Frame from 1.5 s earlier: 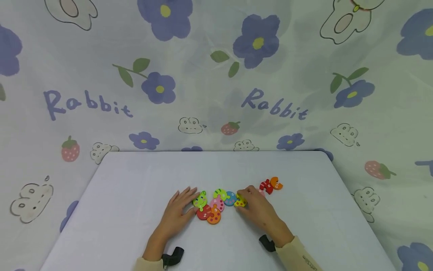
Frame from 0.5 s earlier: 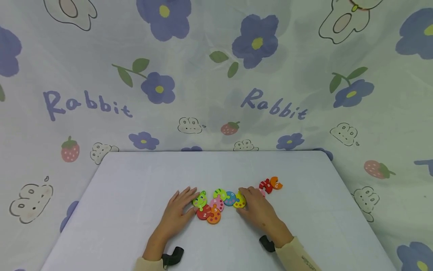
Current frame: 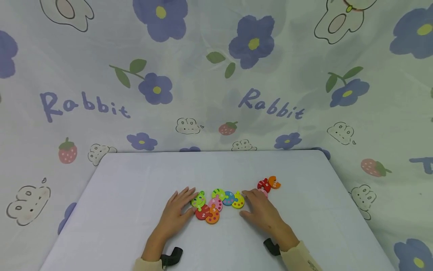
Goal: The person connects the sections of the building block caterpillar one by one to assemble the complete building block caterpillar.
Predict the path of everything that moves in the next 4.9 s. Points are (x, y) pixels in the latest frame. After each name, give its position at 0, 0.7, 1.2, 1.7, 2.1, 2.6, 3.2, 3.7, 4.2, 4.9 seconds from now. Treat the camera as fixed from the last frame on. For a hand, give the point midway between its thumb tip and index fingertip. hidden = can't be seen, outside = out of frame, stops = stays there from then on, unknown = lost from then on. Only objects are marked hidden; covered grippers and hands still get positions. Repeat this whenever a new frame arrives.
red striped caterpillar block: (264, 185) (264, 185) (264, 185) (264, 185) (265, 185) (265, 184) (263, 186) (262, 188) (260, 193) (256, 198)
pink spotted caterpillar block: (264, 193) (264, 193) (265, 196) (264, 196) (264, 195) (264, 197) (262, 200) (261, 202) (260, 208) (260, 214)
right hand: (238, 206) (244, 211) (262, 202) (262, 200) (263, 195) (263, 187) (263, 186) (258, 189) (257, 194) (252, 201)

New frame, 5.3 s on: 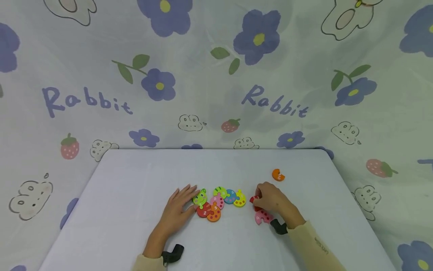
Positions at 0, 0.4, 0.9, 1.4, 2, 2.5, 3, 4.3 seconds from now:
red striped caterpillar block: (256, 199) (256, 199) (250, 188) (242, 188) (243, 190) stops
right hand: (253, 203) (249, 200) (247, 184) (237, 183) (236, 187) (237, 188) (244, 189) (255, 227)

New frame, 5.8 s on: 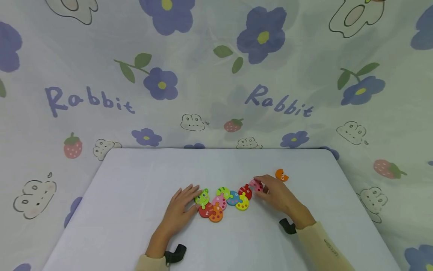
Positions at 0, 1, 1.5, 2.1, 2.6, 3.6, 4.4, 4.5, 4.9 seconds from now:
pink spotted caterpillar block: (256, 186) (250, 183) stops
right hand: (251, 189) (243, 185) (243, 184) (242, 187) (245, 182) (279, 176) (274, 184) stops

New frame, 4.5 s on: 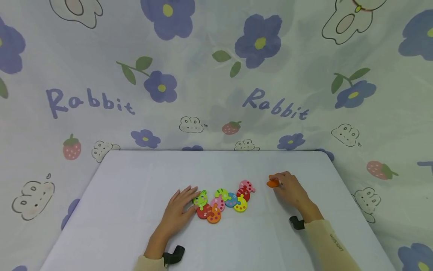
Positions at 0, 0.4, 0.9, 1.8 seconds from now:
orange caterpillar tail block: (274, 183) (273, 182) (261, 188) (256, 190)
right hand: (270, 185) (268, 185) (255, 192) (250, 193)

